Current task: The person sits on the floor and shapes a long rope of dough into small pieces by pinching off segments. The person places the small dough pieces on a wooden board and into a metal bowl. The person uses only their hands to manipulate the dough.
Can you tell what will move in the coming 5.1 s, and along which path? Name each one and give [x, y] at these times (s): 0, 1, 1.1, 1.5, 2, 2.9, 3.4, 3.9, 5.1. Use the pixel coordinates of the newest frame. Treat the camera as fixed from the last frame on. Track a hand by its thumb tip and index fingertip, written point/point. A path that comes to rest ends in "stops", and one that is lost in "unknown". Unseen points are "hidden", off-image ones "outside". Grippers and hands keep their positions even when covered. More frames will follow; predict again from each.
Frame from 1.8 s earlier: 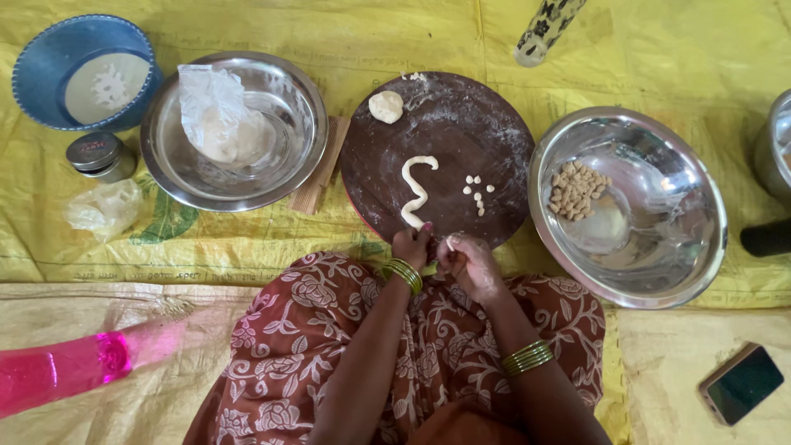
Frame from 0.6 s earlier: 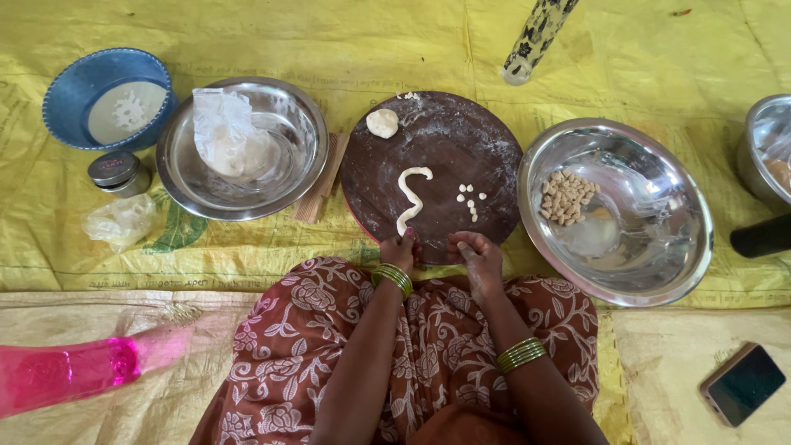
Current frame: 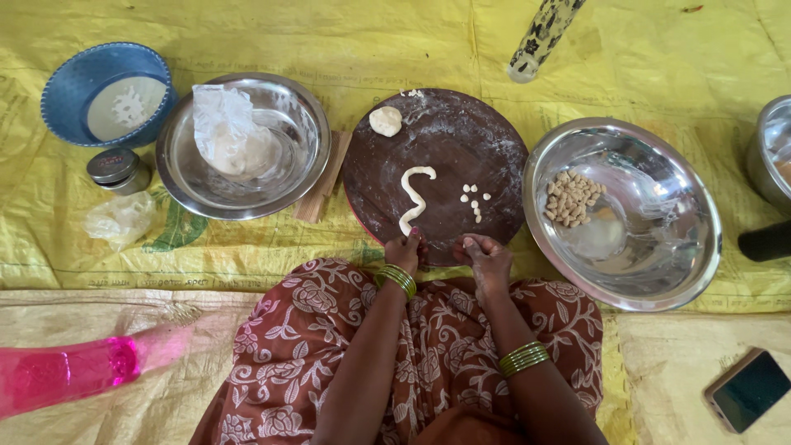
left hand: [416, 229]/[423, 240] [426, 229]/[432, 236] [425, 230]/[432, 235] [438, 240]/[443, 244] [441, 239]/[443, 248] [419, 229]/[428, 238] stops
right hand: [467, 238]/[463, 236] [494, 209]/[493, 201] [484, 226]/[480, 224] [444, 239]/[436, 251] [444, 243]/[440, 249] [451, 243]/[450, 236] [455, 241]/[453, 237] [463, 233]/[455, 237] [468, 233]/[467, 232]

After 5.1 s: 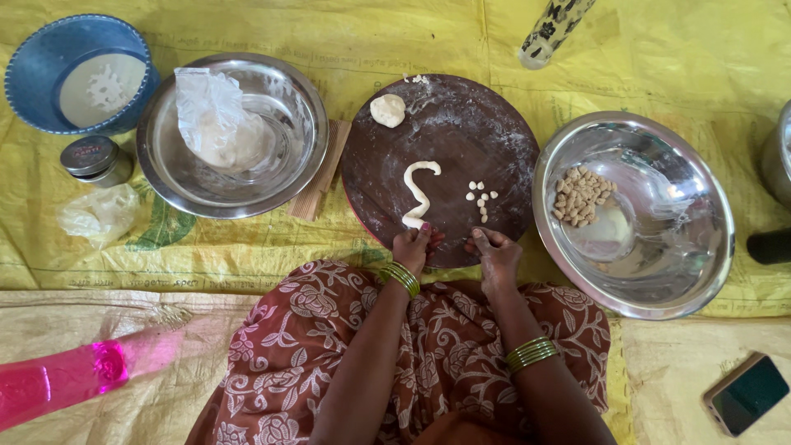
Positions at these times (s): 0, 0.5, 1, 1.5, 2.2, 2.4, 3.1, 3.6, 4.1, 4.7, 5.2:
left hand: [426, 223]/[435, 232] [428, 225]/[434, 231] [430, 228]/[435, 234] [431, 229]/[435, 234] [439, 237]/[450, 240] [438, 239]/[449, 240] [441, 235]/[446, 239] [439, 234]/[440, 245] [425, 228]/[436, 237] stops
right hand: [476, 231]/[475, 230] [486, 230]/[488, 227] [493, 232]/[501, 205] [454, 242]/[448, 234] [443, 241]/[438, 249] [445, 241]/[439, 248] [447, 238]/[443, 246] [444, 245]/[444, 250] [446, 244]/[445, 236] [456, 245]/[452, 242] [459, 241]/[454, 238]

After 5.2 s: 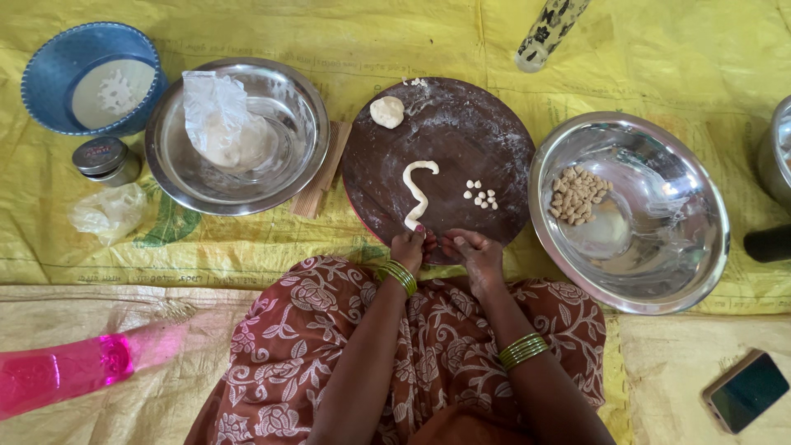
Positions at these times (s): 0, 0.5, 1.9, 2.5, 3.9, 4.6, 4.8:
left hand: [421, 225]/[431, 237] [421, 225]/[430, 235] [422, 224]/[431, 236] [422, 224]/[432, 236] [437, 233]/[441, 239] [440, 228]/[447, 235] [441, 232]/[449, 236]
right hand: [457, 236]/[452, 233] [458, 237]/[455, 236] [459, 236]/[456, 231] [467, 230]/[461, 235] [448, 231]/[441, 247] stops

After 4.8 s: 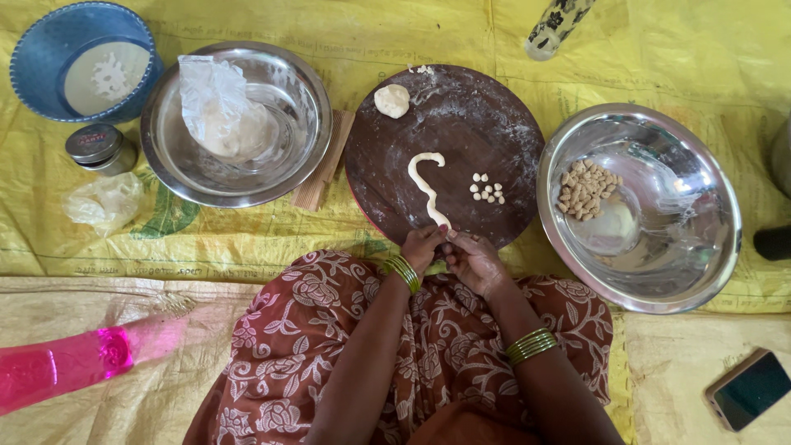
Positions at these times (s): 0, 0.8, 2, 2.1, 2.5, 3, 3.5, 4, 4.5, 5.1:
small dough piece: hidden [455, 232] [469, 230] [467, 232] hidden hidden hidden hidden [479, 204] [479, 204]
left hand: [446, 227]/[453, 231] [428, 220]/[439, 230] [425, 218]/[437, 227] [425, 218]/[437, 228] [425, 218]/[437, 228] [425, 217]/[437, 227] [426, 217]/[437, 228] [426, 218]/[437, 228] [428, 220]/[438, 229] [443, 231]/[448, 235]
right hand: [452, 231]/[448, 238] [455, 232]/[454, 225] [475, 225]/[466, 227] [469, 228]/[464, 224] [473, 224]/[467, 228] [472, 225]/[468, 223] [467, 228]/[464, 226] [470, 228]/[470, 223] [488, 223]/[488, 206] [456, 225]/[448, 238]

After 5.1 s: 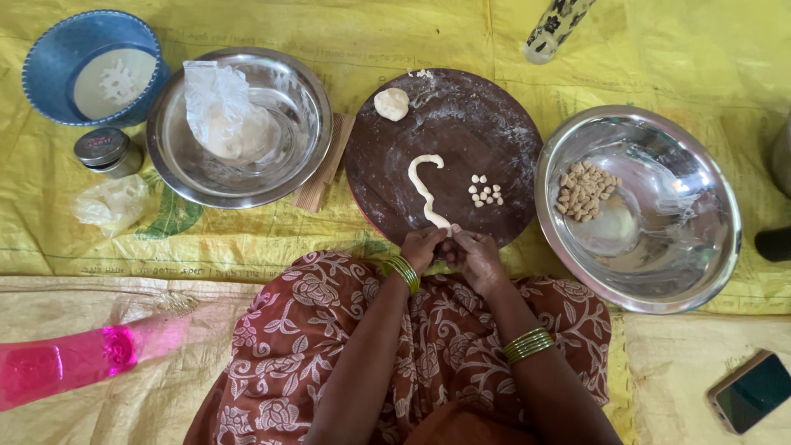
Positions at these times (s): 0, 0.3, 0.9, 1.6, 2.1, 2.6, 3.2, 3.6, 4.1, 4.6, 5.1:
left hand: [443, 232]/[448, 236] [444, 232]/[449, 240] [445, 230]/[450, 239] [418, 214]/[430, 220] [420, 218]/[428, 226] [419, 219]/[428, 226] [419, 219]/[427, 227] [419, 218]/[427, 227] [419, 219]/[427, 227] [419, 219]/[428, 227] [440, 228]/[443, 232]
right hand: [455, 225]/[447, 237] [450, 231]/[445, 240] [449, 233]/[447, 239] [445, 240]/[439, 237] [452, 236]/[451, 233] [470, 226]/[460, 236] [466, 232]/[462, 231] [468, 233]/[466, 224] [468, 231]/[459, 230] [482, 229]/[480, 224] [455, 229]/[444, 243]

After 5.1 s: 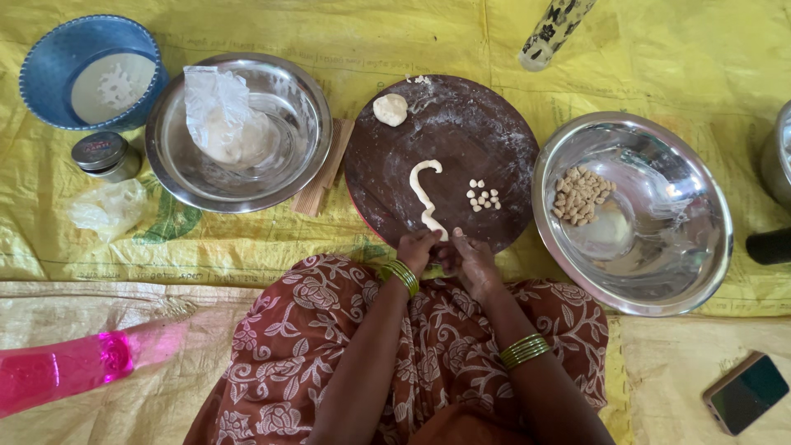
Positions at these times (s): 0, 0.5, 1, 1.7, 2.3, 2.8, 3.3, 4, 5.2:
small dough piece: hidden hidden hidden [458, 236] [465, 233] [464, 234] hidden hidden [481, 207]
left hand: [440, 231]/[443, 235] [443, 236]/[451, 237] [446, 236]/[449, 239] [426, 226]/[435, 232] [424, 224]/[433, 230] [423, 222]/[432, 229] [422, 223]/[431, 230] [422, 223]/[430, 229] [438, 226]/[442, 234]
right hand: [455, 231]/[444, 245] [453, 235]/[449, 242] [449, 240]/[448, 242] [459, 235]/[457, 228] [470, 228]/[460, 234] [465, 232]/[464, 227] [473, 231]/[471, 224] [465, 232]/[470, 225] [460, 227]/[463, 224]

